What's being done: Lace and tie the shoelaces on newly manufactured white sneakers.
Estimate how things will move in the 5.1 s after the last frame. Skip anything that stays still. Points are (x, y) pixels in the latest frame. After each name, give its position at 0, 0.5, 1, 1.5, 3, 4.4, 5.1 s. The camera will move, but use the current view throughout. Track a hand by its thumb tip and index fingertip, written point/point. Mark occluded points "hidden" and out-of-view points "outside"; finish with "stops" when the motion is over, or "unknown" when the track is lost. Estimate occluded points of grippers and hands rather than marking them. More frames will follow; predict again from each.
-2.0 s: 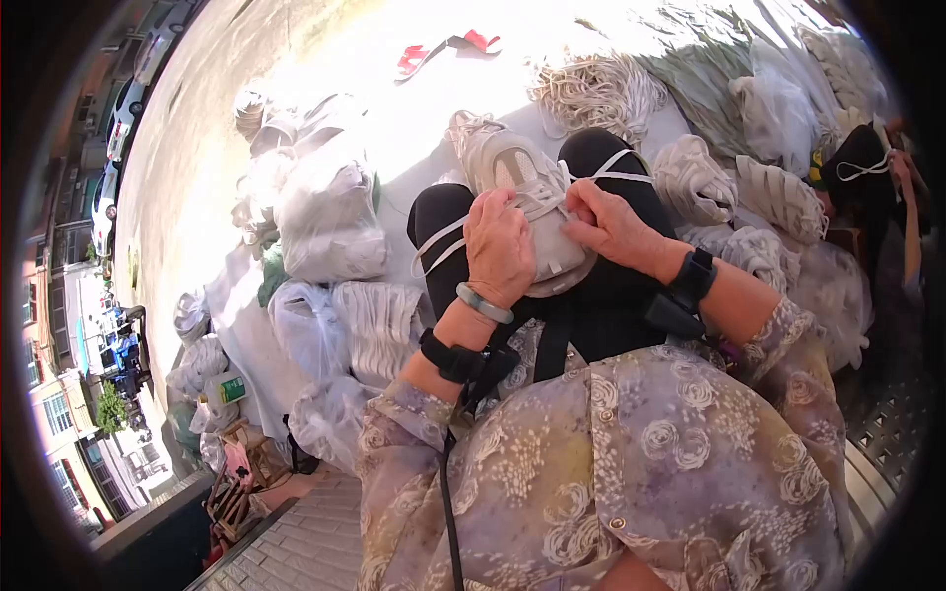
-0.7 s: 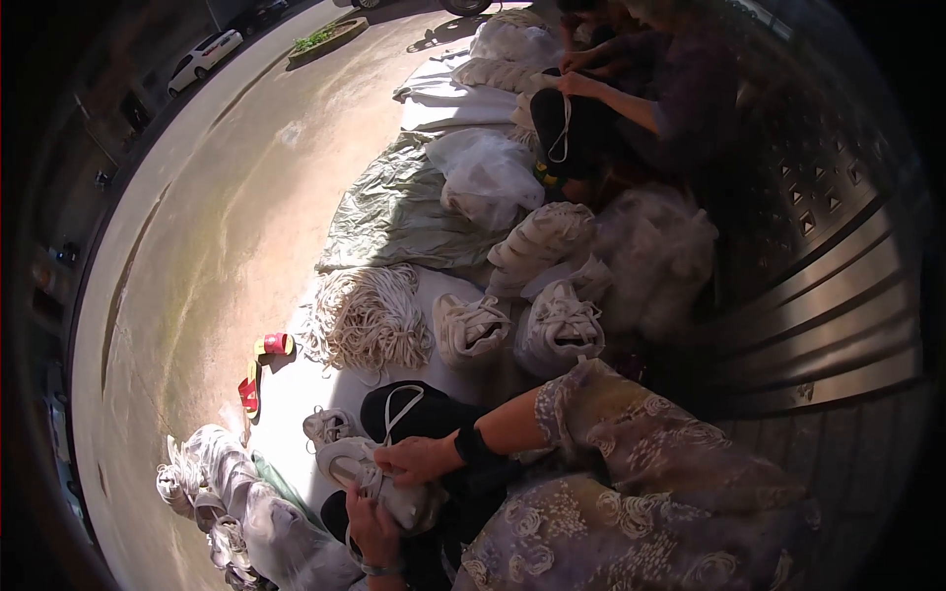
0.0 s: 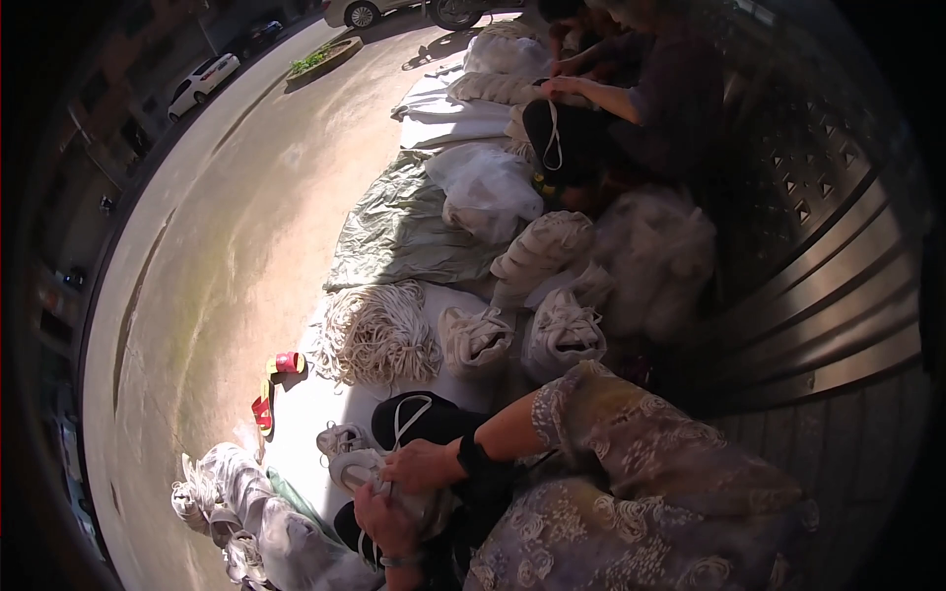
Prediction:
left hand: (391, 500)/(387, 500) (388, 500)/(383, 500) (393, 508)/(388, 505) (384, 500)/(376, 495) (292, 548)/(282, 534) (351, 547)/(346, 540) (387, 524)/(385, 516)
right hand: (405, 486)/(393, 479) (395, 500)/(391, 501) (404, 484)/(404, 480) (412, 475)/(408, 471) (397, 496)/(397, 485) (463, 432)/(475, 427) (508, 341)/(520, 342)

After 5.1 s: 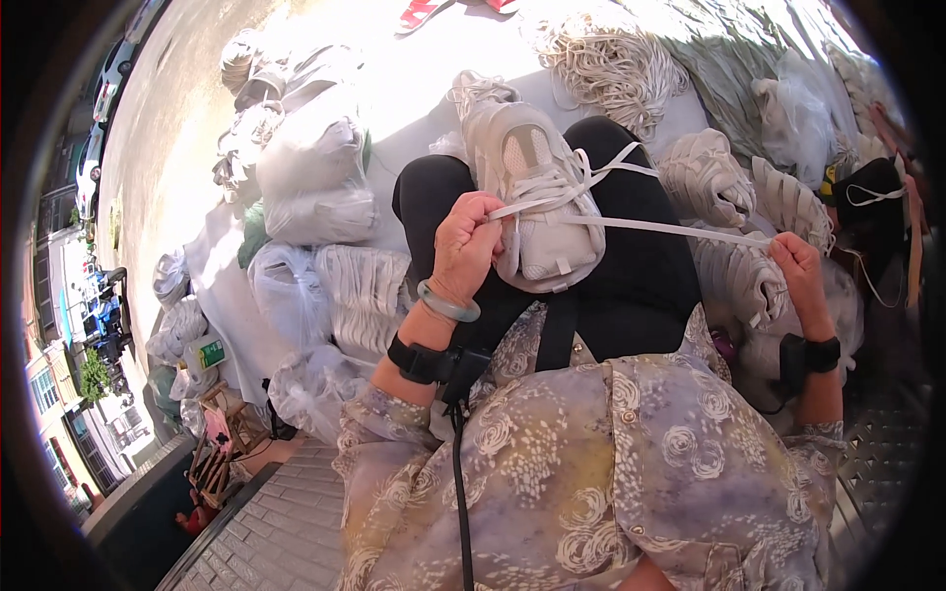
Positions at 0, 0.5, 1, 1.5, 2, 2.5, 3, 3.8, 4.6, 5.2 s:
left hand: (500, 222)/(508, 211) (514, 233)/(511, 214) (519, 231)/(525, 214) (525, 227)/(521, 219) (525, 232)/(518, 222) (523, 216)/(525, 204) (507, 197)/(517, 163) (489, 216)/(501, 184) (531, 211)/(533, 195) (554, 200)/(548, 189)
right hand: (773, 244)/(773, 254) (792, 243)/(789, 249) (806, 240)/(805, 234) (649, 248)/(652, 225) (622, 227)/(622, 204) (610, 223)/(615, 223) (594, 226)/(600, 224) (580, 210)/(591, 206) (593, 239)/(596, 204) (565, 219)/(566, 195)

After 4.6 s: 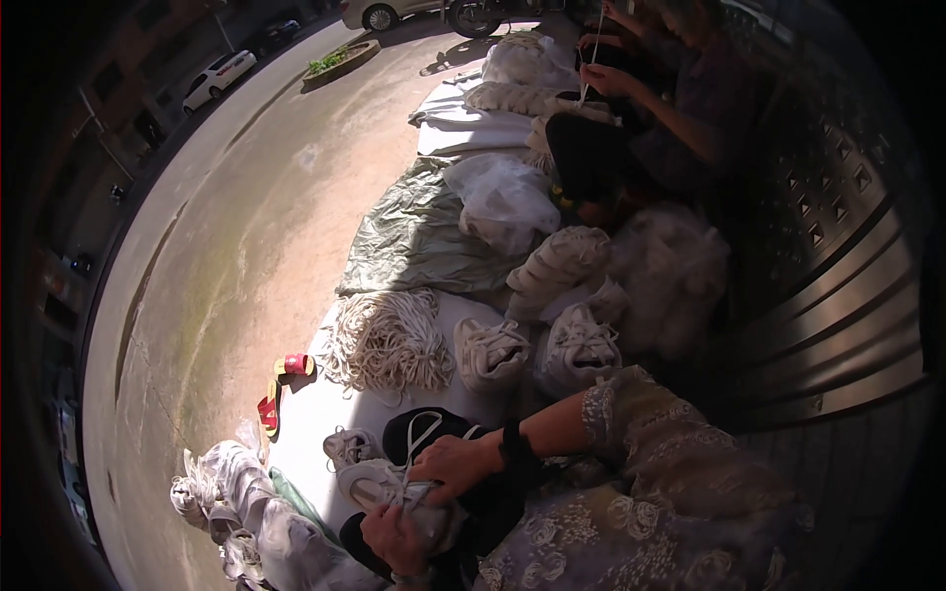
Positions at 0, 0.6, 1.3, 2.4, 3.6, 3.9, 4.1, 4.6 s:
left hand: (402, 515)/(394, 508) (412, 495)/(405, 492) (410, 487)/(400, 486) outside (418, 529)/(398, 511) (418, 528)/(397, 511) (418, 527)/(395, 510) (402, 525)/(395, 525)
right hand: (437, 500)/(421, 482) (428, 497)/(416, 484) (422, 491)/(414, 479) (436, 501)/(409, 469) (410, 494)/(404, 485) (411, 500)/(403, 491) (403, 491)/(392, 484) (414, 483)/(404, 474)

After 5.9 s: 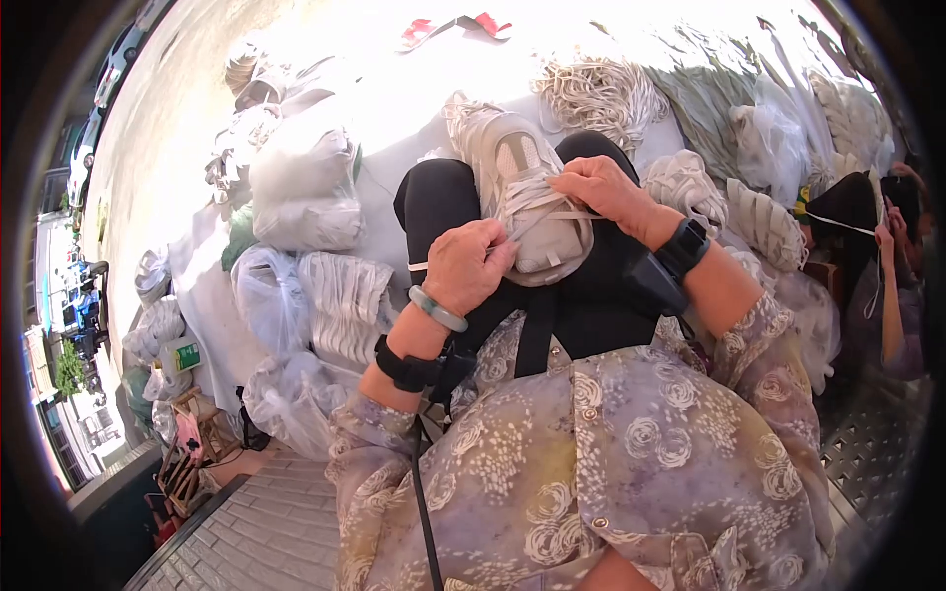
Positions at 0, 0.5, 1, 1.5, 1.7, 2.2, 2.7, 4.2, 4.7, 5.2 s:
white shoelace: (528, 202) (532, 198) (529, 202) (457, 223) (453, 225) (577, 191) (677, 200) (531, 188) stops
left hand: (510, 248)/(496, 249) (462, 299)/(446, 306) (439, 244)/(426, 250) (413, 237)/(408, 225) (413, 243)/(413, 233) (398, 226)/(398, 219) (506, 223)/(508, 213) (521, 230)/(520, 217) stops
right hand: (554, 182)/(565, 200) (575, 204)/(573, 205) (600, 209)/(599, 209) (464, 205)/(480, 219) (448, 190)/(479, 237) (578, 86)/(549, 94) unknown

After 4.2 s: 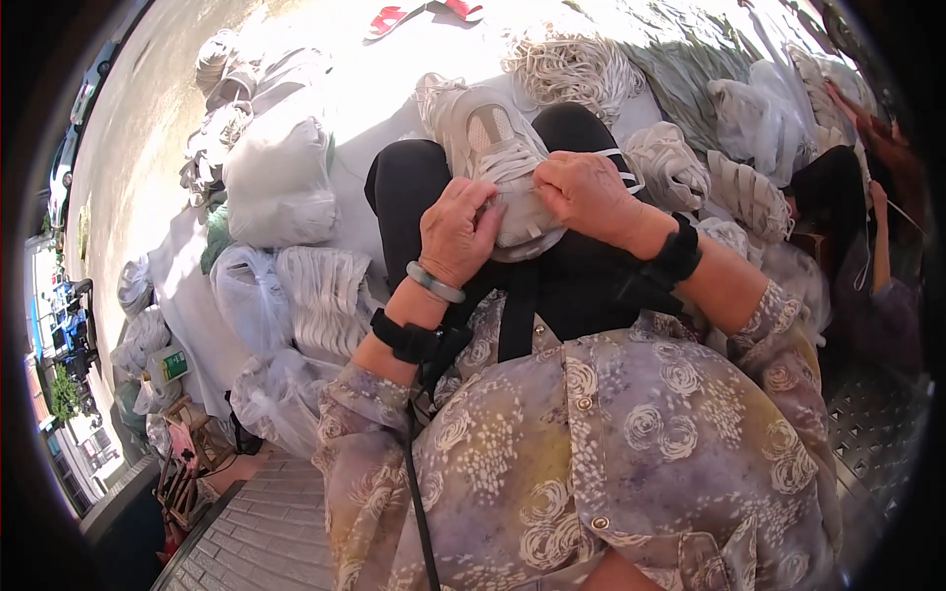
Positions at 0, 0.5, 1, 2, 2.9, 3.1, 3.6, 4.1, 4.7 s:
white shoelace: (506, 161) (505, 164) (508, 164) (503, 162) (506, 163) (501, 163) (459, 189) (486, 179) (468, 181)
left hand: (497, 205)/(495, 192) (495, 205)/(500, 193) (492, 204)/(502, 194) (487, 200)/(500, 185) (492, 203)/(488, 202) (481, 196)/(473, 198) (306, 260)/(303, 260) (452, 211)/(448, 200) (368, 239)/(362, 244)
right hand: (543, 188)/(549, 188) (545, 191)/(551, 191) (540, 188)/(545, 189) (536, 181)/(538, 180) (505, 208)/(506, 202) (497, 201)/(497, 195) (505, 195)/(505, 180) (512, 195)/(508, 180) (502, 225)/(489, 202)

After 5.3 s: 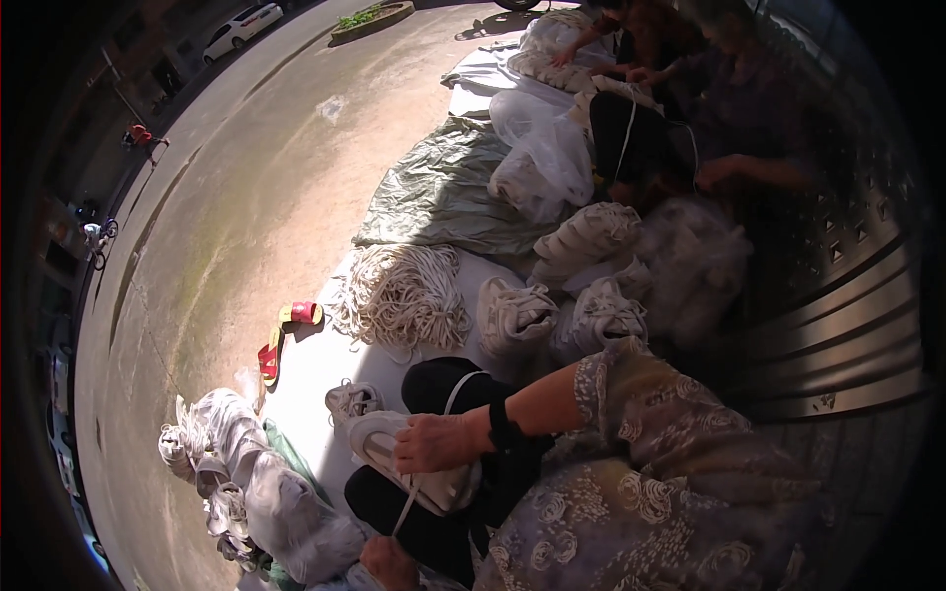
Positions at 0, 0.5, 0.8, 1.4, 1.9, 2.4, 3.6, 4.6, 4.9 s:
white sneaker: (412, 460) (413, 457) (415, 470) (433, 439) (433, 436) (428, 438) (426, 437) (419, 447) (420, 449)
white shoelace: (412, 480) (412, 466) (412, 488) (413, 463) (413, 461) (415, 460) (406, 477) (410, 452) (412, 453)
left hand: (393, 539)/(392, 543) (385, 546)/(383, 540) (394, 566)/(394, 569) (415, 500)/(399, 478) (418, 496)/(411, 486) (411, 522)/(413, 522) outside (432, 463)/(429, 459) (437, 464)/(431, 455)
right hand: (415, 467)/(409, 463) (415, 454)/(408, 449) (421, 479)/(415, 475) (439, 452)/(424, 445) (430, 445)/(431, 443) (437, 440)/(436, 435) (480, 115)/(469, 106) (433, 432)/(435, 432) (434, 434)/(432, 432)

